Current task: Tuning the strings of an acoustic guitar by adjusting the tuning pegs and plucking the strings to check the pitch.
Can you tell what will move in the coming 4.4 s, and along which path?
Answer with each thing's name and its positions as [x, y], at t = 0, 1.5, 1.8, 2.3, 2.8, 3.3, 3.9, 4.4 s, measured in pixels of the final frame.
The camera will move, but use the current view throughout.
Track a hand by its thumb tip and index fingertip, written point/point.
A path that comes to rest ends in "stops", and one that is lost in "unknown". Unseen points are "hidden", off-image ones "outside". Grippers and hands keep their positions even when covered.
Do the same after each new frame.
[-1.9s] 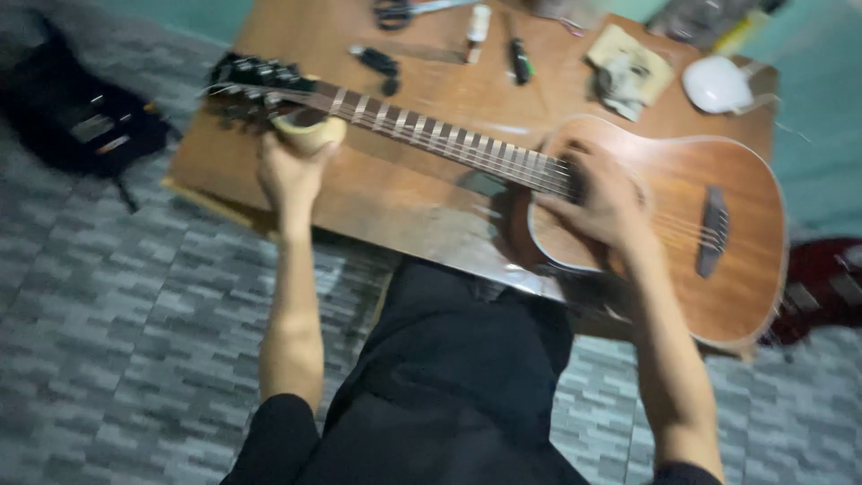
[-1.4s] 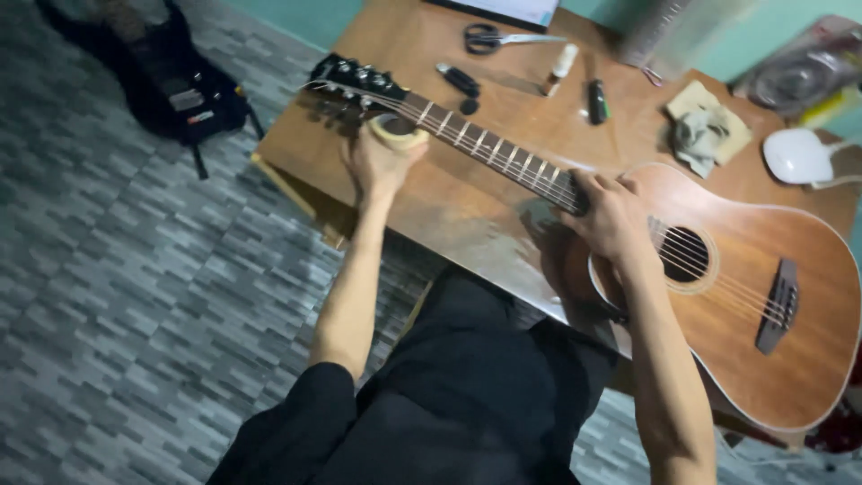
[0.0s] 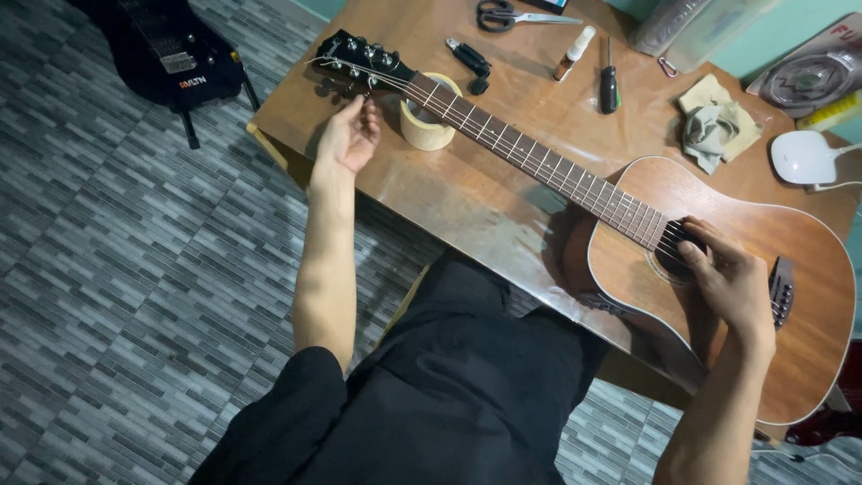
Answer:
left hand: [360, 101]/[367, 102] [356, 88]/[365, 105] [347, 88]/[358, 103] [363, 105]/[360, 98] [364, 109]/[365, 94] [370, 101]/[369, 99] [367, 105]/[348, 88] [369, 107]/[356, 93]

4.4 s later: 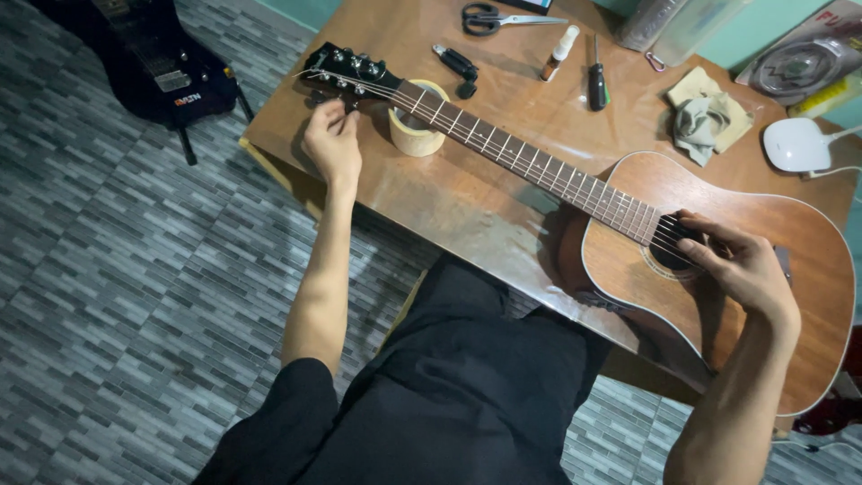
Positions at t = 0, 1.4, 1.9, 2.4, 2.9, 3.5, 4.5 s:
right hand: [682, 245]/[681, 222] [489, 146]/[498, 140] stops

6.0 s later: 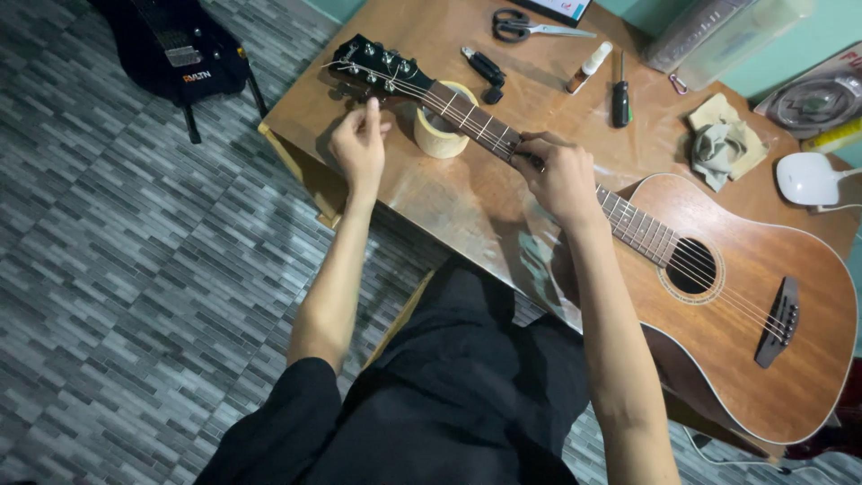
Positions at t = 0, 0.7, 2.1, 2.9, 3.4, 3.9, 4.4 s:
left hand: [376, 105]/[381, 112] [381, 109]/[380, 105] [382, 102]/[387, 110] [354, 95]/[388, 117] [382, 106]/[381, 108] [381, 101]/[385, 111] [381, 113]/[376, 98]

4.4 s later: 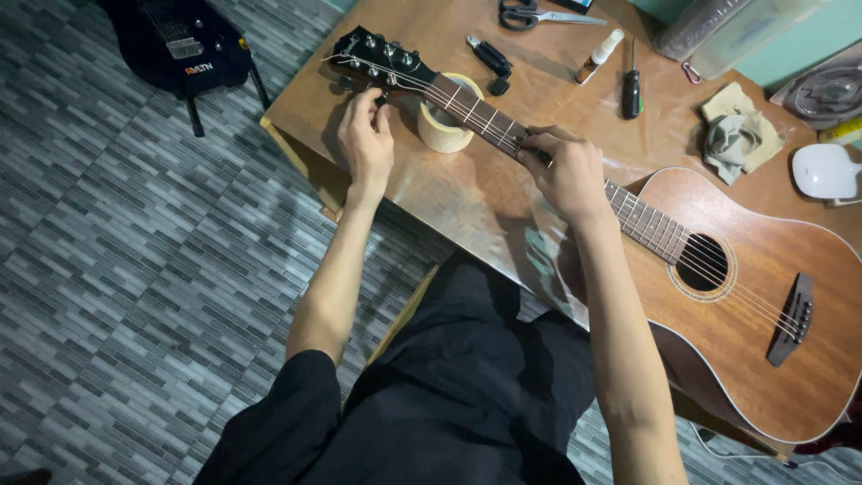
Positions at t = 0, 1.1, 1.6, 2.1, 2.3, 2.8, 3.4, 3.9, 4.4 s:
left hand: [385, 107]/[380, 91] [384, 107]/[379, 100] [388, 104]/[372, 94] [388, 96]/[387, 99] [391, 100]/[381, 97] [389, 103]/[385, 97] [373, 103]/[364, 98] [387, 84]/[389, 79] [382, 84]/[383, 88]
right hand: [521, 155]/[522, 145] [521, 154]/[523, 145] [521, 155]/[521, 145] [521, 154]/[523, 145] [521, 153]/[522, 145] [523, 153]/[522, 145] [523, 151]/[521, 147] [420, 101]/[430, 104] [413, 97]/[422, 106]

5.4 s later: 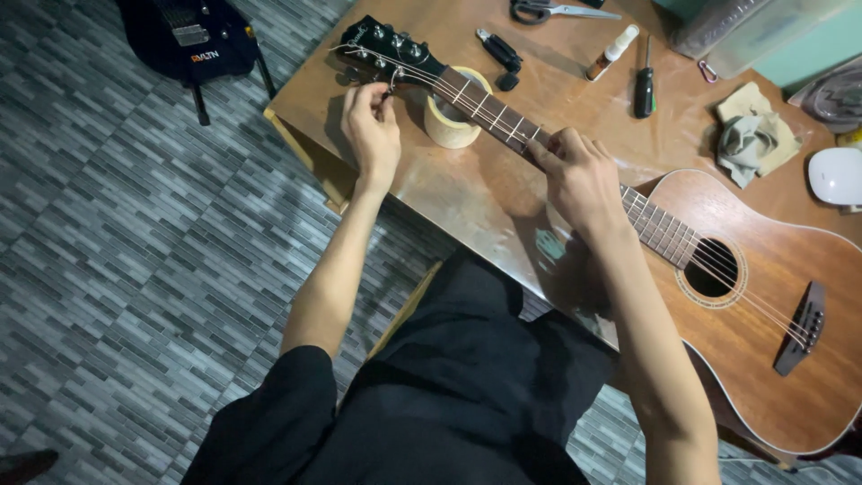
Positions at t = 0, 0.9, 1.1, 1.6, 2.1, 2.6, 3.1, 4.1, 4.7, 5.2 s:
left hand: [388, 102]/[386, 86] [389, 102]/[389, 87] [394, 96]/[392, 89] [388, 99]/[385, 87] [395, 101]/[384, 85] [394, 98]/[381, 81] [395, 95]/[391, 89] [393, 98]/[391, 89] [372, 84]/[376, 91] [376, 90]/[369, 80]
right hand: [549, 154]/[529, 143] [555, 162]/[535, 149] [559, 165]/[534, 149] [558, 168]/[533, 149] [555, 167]/[534, 149] [559, 173]/[538, 155] [559, 173]/[541, 157] [561, 174]/[538, 161] [599, 193]/[563, 174] [594, 195]/[563, 172]

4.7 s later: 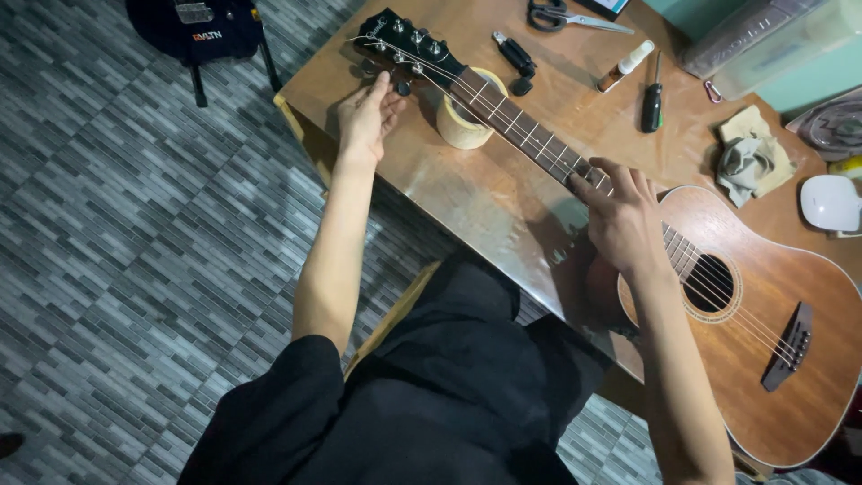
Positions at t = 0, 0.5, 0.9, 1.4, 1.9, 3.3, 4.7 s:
right hand: [606, 203]/[572, 182] [600, 204]/[571, 180] [606, 207]/[574, 177] [574, 202]/[568, 174] [559, 207]/[561, 173] stops

